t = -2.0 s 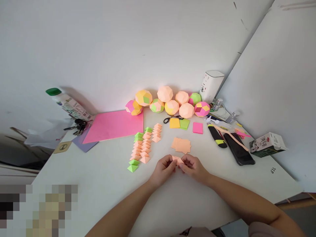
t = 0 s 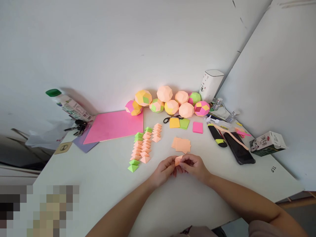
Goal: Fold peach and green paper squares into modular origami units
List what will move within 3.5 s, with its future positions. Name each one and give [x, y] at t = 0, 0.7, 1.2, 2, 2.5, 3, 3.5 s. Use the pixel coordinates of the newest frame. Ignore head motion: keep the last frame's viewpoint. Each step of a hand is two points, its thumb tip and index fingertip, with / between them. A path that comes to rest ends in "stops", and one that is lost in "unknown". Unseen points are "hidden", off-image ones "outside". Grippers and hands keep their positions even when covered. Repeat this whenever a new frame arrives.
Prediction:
peach origami unit: [178, 160] [180, 161] [178, 161] [179, 161] [176, 159] [175, 157] [157, 142]
left hand: [179, 164]/[183, 161] [178, 165]/[182, 159] [177, 163]/[178, 156] [177, 158]/[178, 163] [174, 157]/[178, 159] [171, 154]/[176, 156] [187, 181]/[186, 159]
right hand: [181, 163]/[181, 164] [180, 166]/[179, 165] [182, 166]/[185, 167] [183, 158]/[179, 156] [181, 157]/[182, 161] [179, 157]/[181, 161] [165, 139]/[165, 142]

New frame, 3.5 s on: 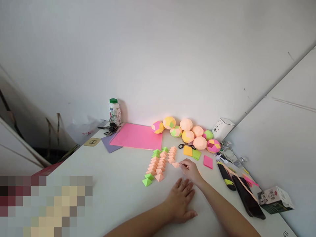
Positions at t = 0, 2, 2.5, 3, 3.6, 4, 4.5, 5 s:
stack of peach paper squares: [193, 175] [193, 175] [193, 175] [193, 175] [193, 175] [193, 175] [193, 175] [202, 176]
left hand: [199, 215]/[197, 191] outside/[206, 215] unknown
right hand: [181, 164]/[180, 167] [184, 209]/[177, 212] [181, 193]/[179, 197] [182, 181]/[179, 185] [181, 153]/[176, 153] [179, 155]/[174, 156] [177, 161]/[173, 163] [198, 176]/[192, 174]

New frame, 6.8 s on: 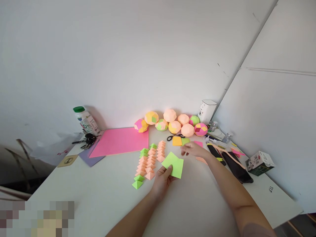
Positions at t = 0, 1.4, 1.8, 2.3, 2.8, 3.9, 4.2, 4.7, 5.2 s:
green paper square: [176, 167] [181, 172] [180, 175] [178, 167] [179, 174] stops
green paper square: [169, 160] [174, 163] [174, 165] [184, 161] stops
left hand: [173, 165]/[176, 164] [177, 167]/[179, 165] [178, 168]/[179, 168] [180, 170]/[180, 172] [180, 170]/[178, 173] [183, 175]/[182, 173] [183, 175]/[181, 174] [181, 174]/[180, 174] [179, 172]/[180, 176]
right hand: [181, 147]/[183, 152] [192, 158]/[185, 155] [183, 168]/[181, 163] [190, 166]/[189, 160] [187, 179]/[180, 175] [184, 174]/[184, 176] [183, 172]/[184, 168] [182, 172]/[182, 175] [182, 172]/[182, 175]

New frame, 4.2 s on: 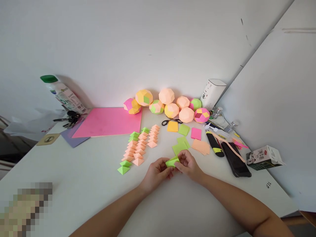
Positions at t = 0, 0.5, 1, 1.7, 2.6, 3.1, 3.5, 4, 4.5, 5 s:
left hand: [174, 166]/[173, 164] [173, 165]/[172, 164] [171, 163]/[172, 166] [171, 162]/[173, 166] [174, 168]/[174, 166] [174, 170]/[173, 170] [174, 171]/[174, 165] [174, 173]/[174, 164] [172, 168]/[172, 161] [172, 169]/[172, 162]
right hand: [175, 162]/[177, 158] [174, 162]/[174, 164] [174, 162]/[174, 164] [174, 162]/[174, 164] [175, 162]/[175, 165] [175, 165]/[175, 168] [175, 173]/[171, 160] [178, 172]/[172, 158] [175, 167]/[173, 156] [175, 165]/[174, 157]

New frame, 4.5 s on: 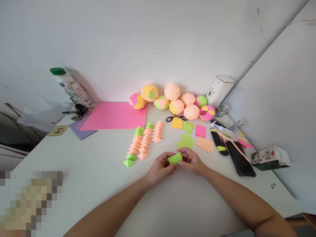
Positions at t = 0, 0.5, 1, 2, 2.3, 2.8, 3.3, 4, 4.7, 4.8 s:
left hand: [177, 164]/[176, 157] [176, 165]/[177, 158] [177, 167]/[178, 159] [171, 158]/[176, 156] [171, 155]/[176, 157] [173, 157]/[176, 157] [176, 160]/[175, 157] [172, 154]/[171, 157] stops
right hand: [180, 163]/[177, 152] [180, 162]/[178, 153] [180, 163]/[178, 154] [179, 161]/[178, 153] [180, 161]/[179, 155] [180, 160]/[179, 156] [180, 163]/[180, 153] [178, 169]/[175, 161] [177, 171]/[175, 160] [177, 171]/[174, 162]

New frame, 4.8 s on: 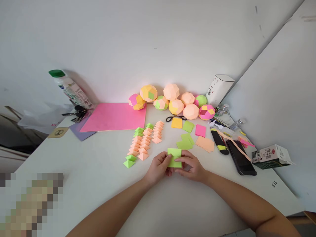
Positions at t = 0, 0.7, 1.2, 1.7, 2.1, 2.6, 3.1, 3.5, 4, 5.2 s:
left hand: [173, 154]/[173, 160] [178, 163]/[177, 163] [178, 162]/[177, 164] [176, 159]/[175, 161] [177, 159]/[175, 161] [177, 159]/[175, 163] [178, 161]/[176, 166] [178, 161]/[173, 167] [179, 163]/[176, 167] [175, 161]/[173, 163]
right hand: [177, 171]/[174, 162] [180, 162]/[178, 163] [180, 161]/[180, 163] [180, 160]/[179, 155] [179, 159]/[182, 164] [178, 161]/[180, 164] [179, 162]/[180, 165] [179, 162]/[181, 165] [179, 163]/[181, 166] [182, 159]/[183, 161]

